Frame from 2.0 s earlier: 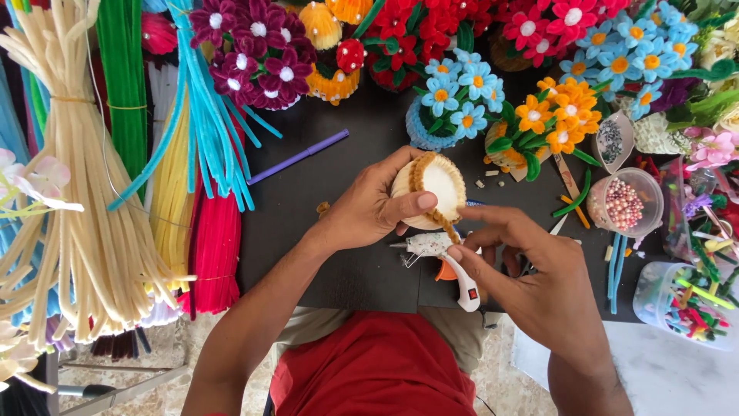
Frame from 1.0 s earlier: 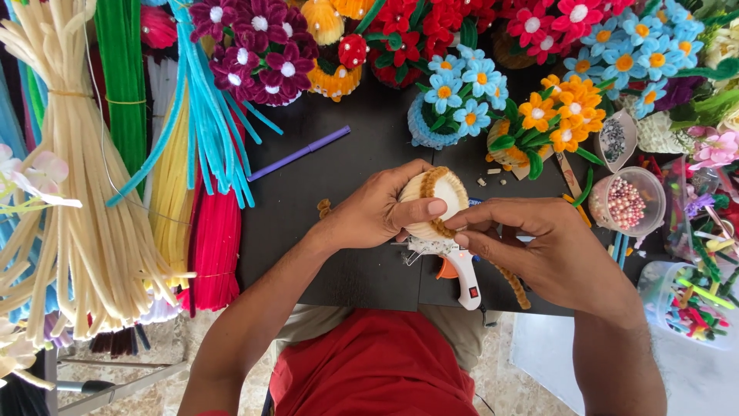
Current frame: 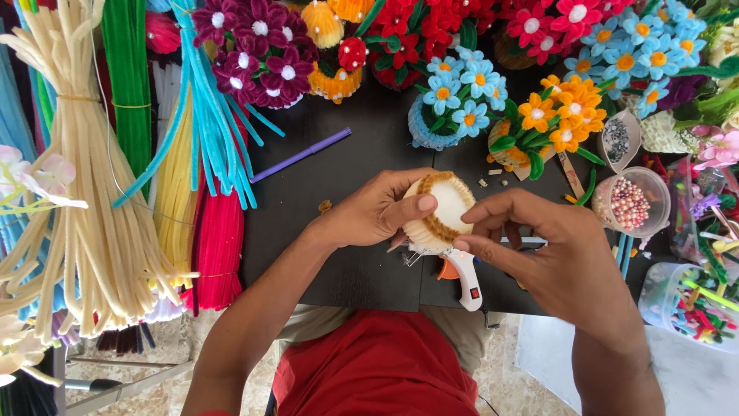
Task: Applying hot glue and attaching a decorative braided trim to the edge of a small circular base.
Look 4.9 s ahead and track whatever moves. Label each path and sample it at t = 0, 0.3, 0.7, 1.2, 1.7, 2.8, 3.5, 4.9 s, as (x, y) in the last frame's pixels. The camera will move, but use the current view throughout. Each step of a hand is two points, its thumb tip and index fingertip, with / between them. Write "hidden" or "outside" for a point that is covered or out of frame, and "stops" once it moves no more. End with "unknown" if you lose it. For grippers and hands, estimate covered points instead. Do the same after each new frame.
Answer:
small round cream base: (439, 209) (439, 208) (437, 201) (441, 195) (438, 194) (439, 200) stops
left hand: (434, 200)/(447, 209) (435, 198)/(445, 208) (435, 195)/(444, 198) (438, 197)/(459, 167) (439, 201)/(460, 167) (444, 225)/(458, 178) (445, 221)/(458, 178) (444, 228)/(455, 183)
right hand: (461, 245)/(467, 226) (474, 247)/(480, 210) (462, 264)/(485, 221) (483, 244)/(514, 209) (476, 240)/(492, 208) (477, 232)/(498, 194) (475, 235)/(492, 194) (474, 228)/(490, 180)

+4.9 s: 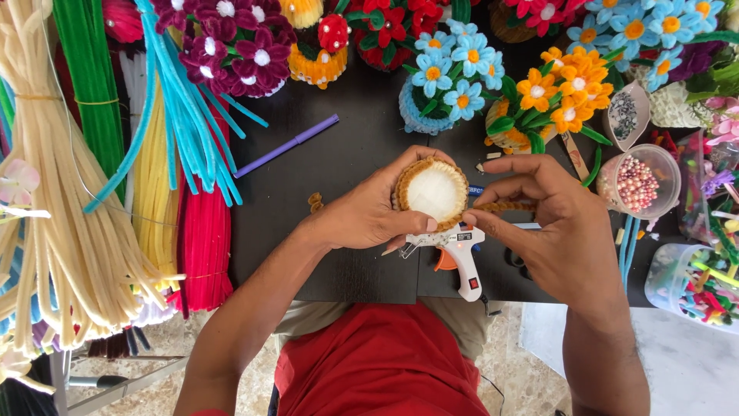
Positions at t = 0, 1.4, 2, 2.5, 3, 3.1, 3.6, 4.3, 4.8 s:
left hand: (439, 222)/(450, 172) (443, 218)/(452, 177) (447, 223)/(451, 174) (447, 221)/(448, 172) (458, 227)/(450, 171) stops
right hand: (470, 221)/(487, 168) (465, 215)/(482, 156) (462, 217)/(477, 159) (461, 211)/(480, 157) (490, 195)/(532, 177) (482, 195)/(529, 176) (479, 193)/(517, 174) (479, 194)/(510, 183) (477, 201)/(510, 187)

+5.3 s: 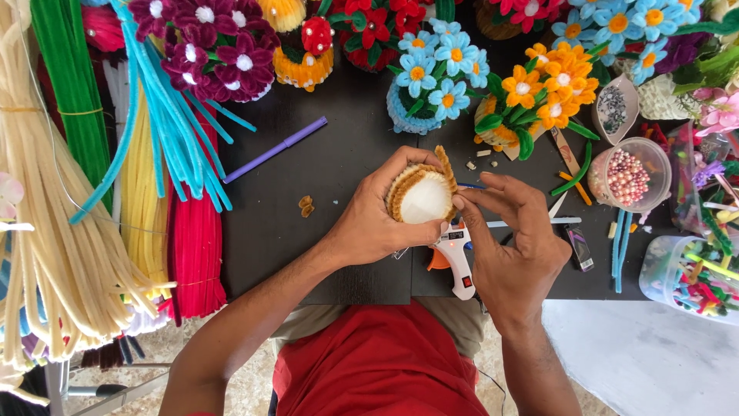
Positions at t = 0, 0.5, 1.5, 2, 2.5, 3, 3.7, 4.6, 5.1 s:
left hand: (446, 228)/(439, 171) (446, 228)/(440, 171) (440, 233)/(441, 177) (447, 233)/(444, 180) (444, 234)/(442, 181) (445, 234)/(443, 181) (436, 238)/(445, 176) (447, 246)/(447, 188) (453, 250)/(454, 192)
right hand: (462, 200)/(487, 182) (458, 199)/(490, 175) (453, 205)/(488, 172) (455, 207)/(490, 168) (462, 205)/(484, 171) (458, 206)/(481, 170) (461, 201)/(483, 166) (461, 211)/(485, 173) (473, 203)/(503, 172)

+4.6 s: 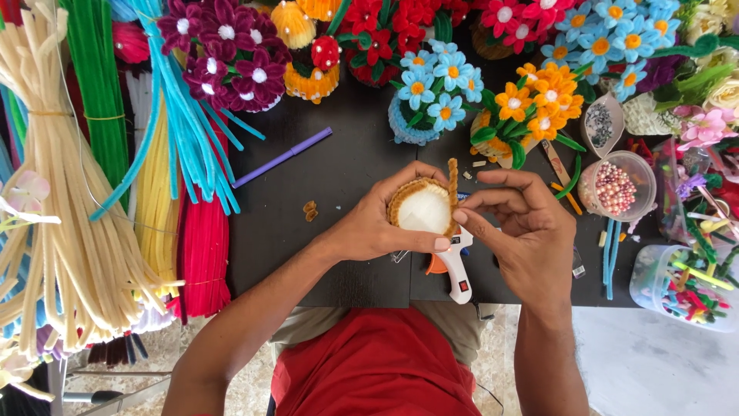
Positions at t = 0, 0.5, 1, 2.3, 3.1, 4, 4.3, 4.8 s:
small round cream base: (421, 209) (427, 213) (427, 215) (422, 221) (424, 221) (423, 225) stops
brown braided trim: (426, 237) (430, 239) (430, 240) (423, 249) stops
left hand: (446, 246)/(446, 192) (452, 249)/(453, 196) (453, 244)/(452, 198) (432, 183)/(446, 206) (435, 192)/(449, 202) (430, 207)/(452, 198) (430, 210)/(450, 198) (426, 215)/(448, 199)
right hand: (460, 214)/(481, 179) (471, 206)/(498, 177) (456, 204)/(482, 173) (450, 209)/(467, 177) (451, 210)/(477, 182) stops

